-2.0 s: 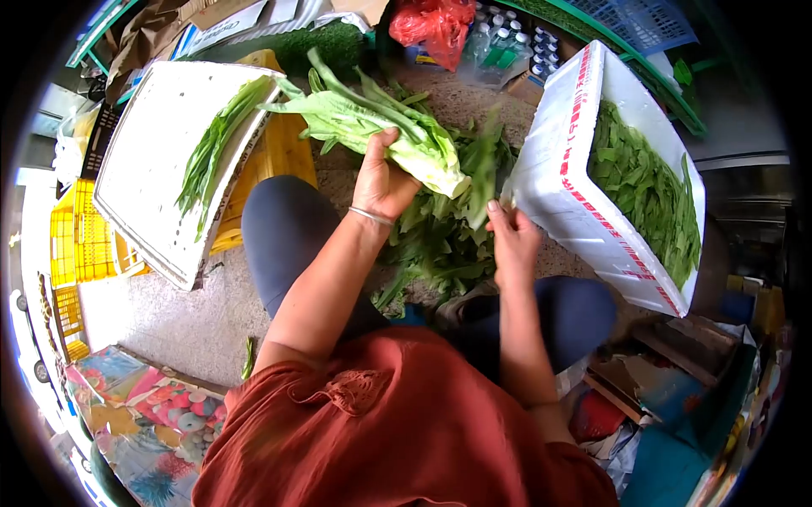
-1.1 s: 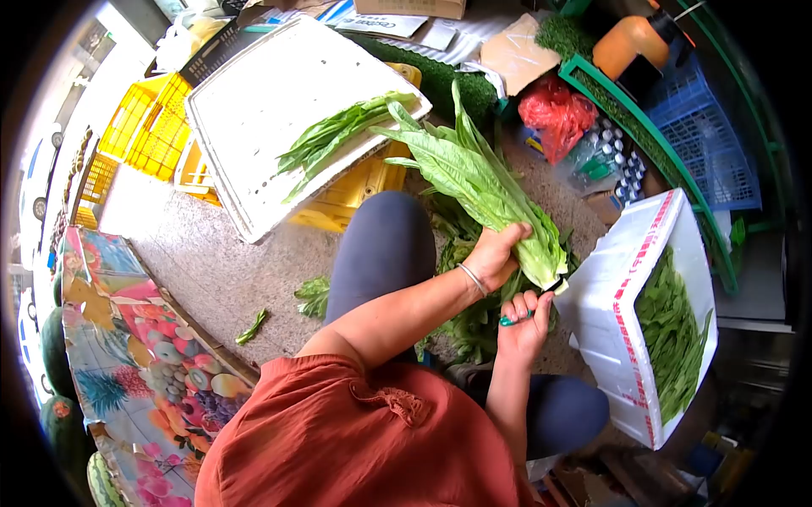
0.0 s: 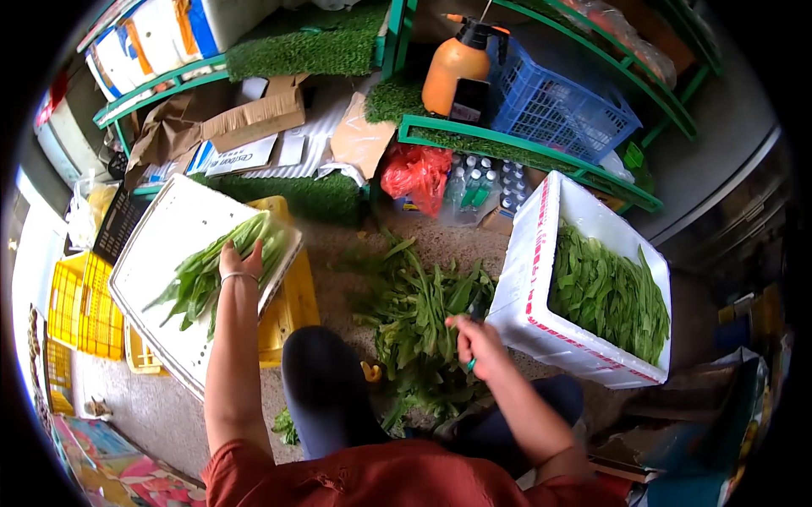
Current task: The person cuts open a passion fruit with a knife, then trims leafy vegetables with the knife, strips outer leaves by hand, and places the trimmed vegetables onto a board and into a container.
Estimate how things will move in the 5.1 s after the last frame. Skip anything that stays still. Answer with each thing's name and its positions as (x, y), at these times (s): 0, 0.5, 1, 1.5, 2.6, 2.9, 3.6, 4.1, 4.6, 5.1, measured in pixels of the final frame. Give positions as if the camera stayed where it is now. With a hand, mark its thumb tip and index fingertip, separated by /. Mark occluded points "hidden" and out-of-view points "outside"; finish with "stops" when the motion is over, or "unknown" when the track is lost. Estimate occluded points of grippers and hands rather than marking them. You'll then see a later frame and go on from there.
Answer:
small green-handled knife: (473, 342) hidden hidden hidden (468, 294) (457, 274) (460, 288) (477, 316) (466, 311) (450, 328)
long lettuce head: (228, 269) (246, 282) stops
large leafy lettuce head: hidden hidden (657, 301) (661, 304) (416, 241) (414, 241) (424, 253) (419, 264) (406, 241) (409, 235)
left hand: (228, 236)/(240, 232) (390, 238)/(392, 237) (394, 238)/(404, 235) (437, 255)/(441, 253) (409, 229)/(424, 229) (411, 234)/(426, 232) (413, 241)/(430, 238) (415, 252)/(432, 254) (407, 239)/(422, 243) (408, 242)/(420, 241)
right hand: (462, 317)/(451, 324) (492, 202)/(488, 209) (637, 296)/(642, 294) (657, 328)/(661, 338) (473, 281)/(472, 260) (457, 272)/(461, 250) (457, 286)/(471, 260) (483, 299)/(483, 276) (447, 299)/(459, 290) (460, 297)/(452, 301)

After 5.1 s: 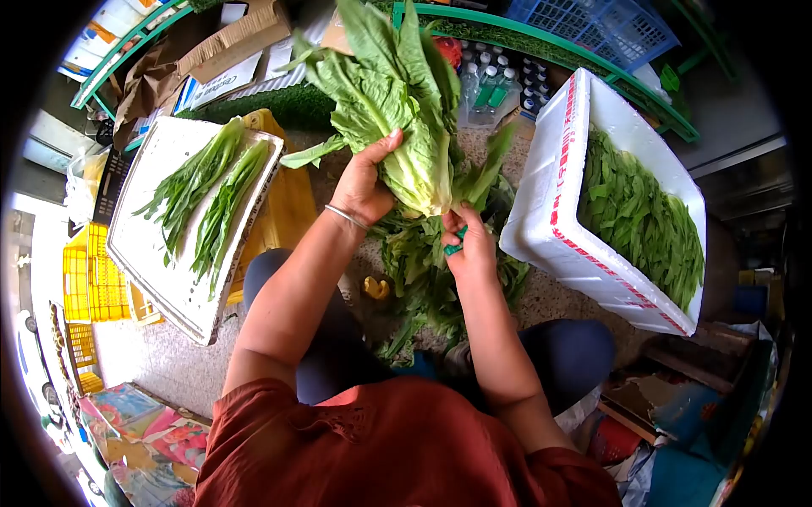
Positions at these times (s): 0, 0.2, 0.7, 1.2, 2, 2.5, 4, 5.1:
small green-handled knife: (457, 238) (464, 240) (488, 227) hidden hidden (449, 212) (462, 220) (469, 217)
large leafy lettuce head: (396, 120) (401, 119) (395, 116) (406, 125) (379, 126) (387, 132) (375, 128) (331, 120)
left hand: (394, 128)/(412, 128) (388, 132)/(415, 122) (376, 135)/(415, 115) (394, 138)/(421, 131) (401, 139)/(410, 135) (401, 128)/(416, 134) (395, 130)/(403, 129) (398, 150)/(390, 128)
right hand: (469, 200)/(460, 205) (474, 206)/(452, 215) (469, 204)/(464, 205) (455, 175)/(458, 149) (444, 182)/(444, 186) (420, 200)/(450, 163) (472, 201)/(463, 202) (466, 195)/(461, 194)

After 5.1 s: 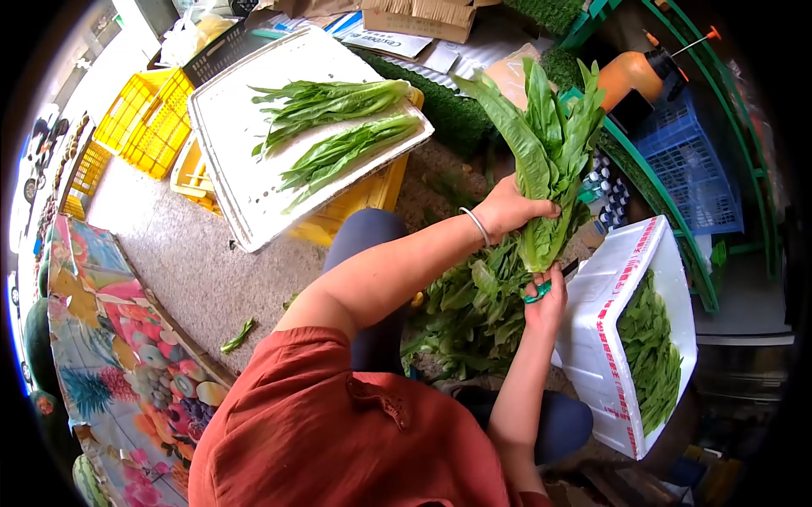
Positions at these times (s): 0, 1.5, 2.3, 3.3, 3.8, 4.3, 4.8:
small green-handled knife: (551, 281) (513, 328) (502, 326) hidden hidden hidden (600, 363)
white foam lid: (302, 129) (296, 128) (351, 112) (391, 121) stops
large leafy lettuce head: (548, 165) (324, 153) stops
pair of slender lettuce heads: hidden hidden hidden hidden (664, 390) (720, 358) (548, 281)
left hand: (558, 211)/(555, 191) (367, 160)/(375, 159) (262, 179)/(258, 186) (360, 136)/(341, 128) (484, 195)/(497, 178) (629, 318)/(627, 313) (564, 283)/(575, 250)
right hand: (559, 265)/(554, 262) (520, 307)/(517, 309) (510, 305)/(508, 307) (683, 403)/(684, 403) (671, 393)/(669, 404) (731, 374)/(730, 372) (585, 354)/(588, 335)

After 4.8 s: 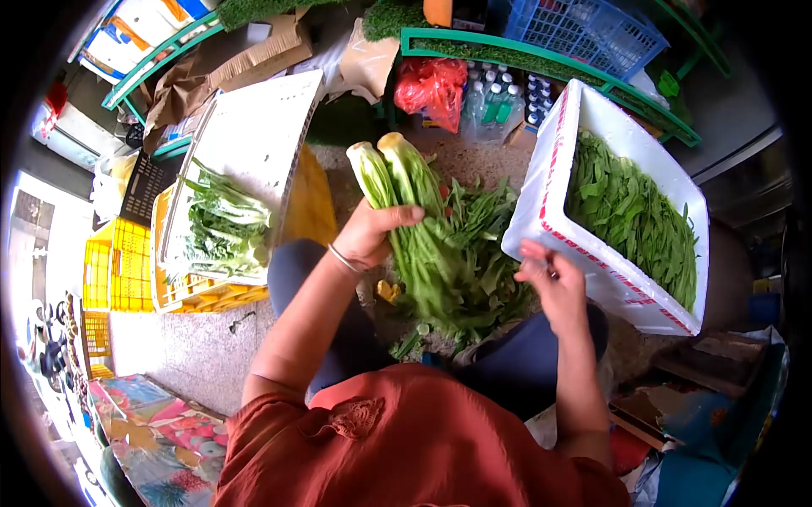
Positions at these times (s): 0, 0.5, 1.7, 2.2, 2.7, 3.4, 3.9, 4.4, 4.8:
small green-handled knife: (549, 267) (470, 236) (521, 253) (539, 227) hidden hidden (710, 265) hidden hidden
pair of slender lettuce heads: (412, 222) (423, 240) (453, 239) (448, 266) (449, 271) (273, 156) (240, 220) (223, 222) (223, 222)
left hand: (423, 215)/(431, 176) (440, 268)/(443, 221) (450, 254)/(463, 220) (422, 199)/(432, 191) (462, 217)/(463, 206) (268, 187)/(274, 143) (217, 239)/(242, 185) (302, 195)/(332, 148) (377, 248)/(405, 203)
right hand: (521, 268)/(522, 245) (465, 243)/(471, 204) (519, 233)/(508, 218) (521, 223)/(517, 228) (476, 208)/(482, 217) (510, 212)/(507, 207) (696, 262)/(698, 263) (684, 287)/(689, 290) (682, 283)/(684, 283)

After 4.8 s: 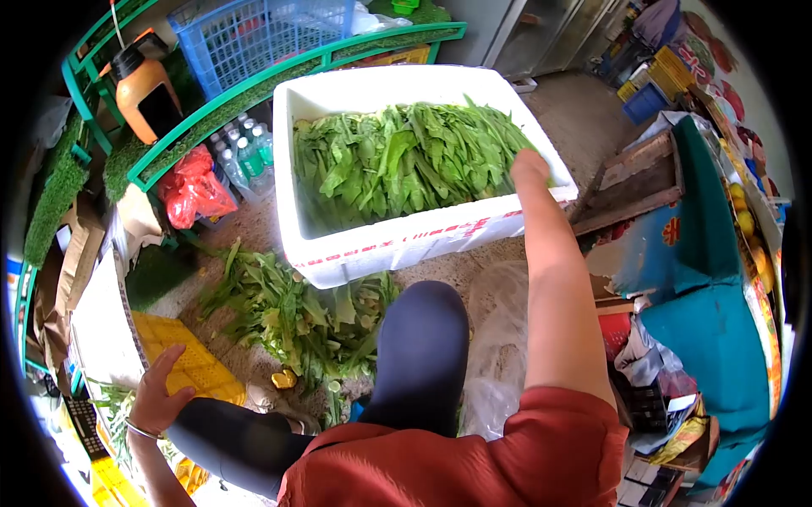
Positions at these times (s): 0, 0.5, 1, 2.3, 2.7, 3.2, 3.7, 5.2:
small green-handled knife: hidden hidden hidden (276, 327) (251, 337) (288, 350) (274, 347) (241, 340)
pair of leafy lettuce heads: (514, 146) (522, 132) (287, 214) (204, 340) (180, 344) (174, 356) (190, 337) (204, 350)
left hand: (188, 396)/(180, 349) (198, 411)/(186, 366) (233, 316)/(261, 277) (200, 344)/(213, 334) (195, 353)/(194, 330) (188, 357)/(186, 334) (180, 349)/(197, 330) (219, 336)/(226, 332)
right hand: (520, 165)/(524, 162) (529, 138)/(535, 136) (334, 183)/(330, 184) (257, 298)/(260, 308) (232, 339)/(241, 337) (263, 329)/(269, 331) (248, 325)/(248, 324) (237, 344)/(234, 330)

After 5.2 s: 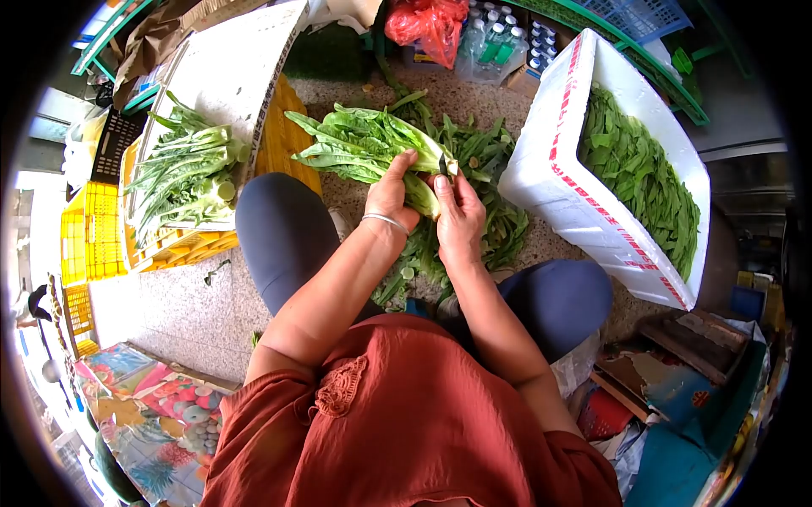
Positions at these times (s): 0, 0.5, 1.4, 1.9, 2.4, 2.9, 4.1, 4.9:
small green-handled knife: (444, 175) (461, 213) (459, 221) (486, 210) (626, 238) (697, 259) (547, 188) (489, 200)
pair of leafy lettuce heads: (378, 150) (372, 145) (378, 144) (334, 125) (224, 103) (229, 94) (216, 99) (216, 99)
small slender lettuce head: hidden hidden hidden hidden hidden hidden (464, 140) (394, 93)
left hand: (414, 151)/(418, 153) (394, 138)/(403, 140) (399, 135)/(409, 137) (391, 139)/(396, 136) (239, 62)/(242, 69) (240, 80)/(227, 93) (488, 135)/(490, 140) (450, 139)/(423, 122)
right hand: (441, 175)/(441, 161) (468, 181)/(458, 172) (474, 184)/(456, 177) (491, 169)/(483, 171) (481, 206)/(475, 194) (696, 269)/(697, 268) (548, 197)/(555, 157) (482, 177)/(478, 175)

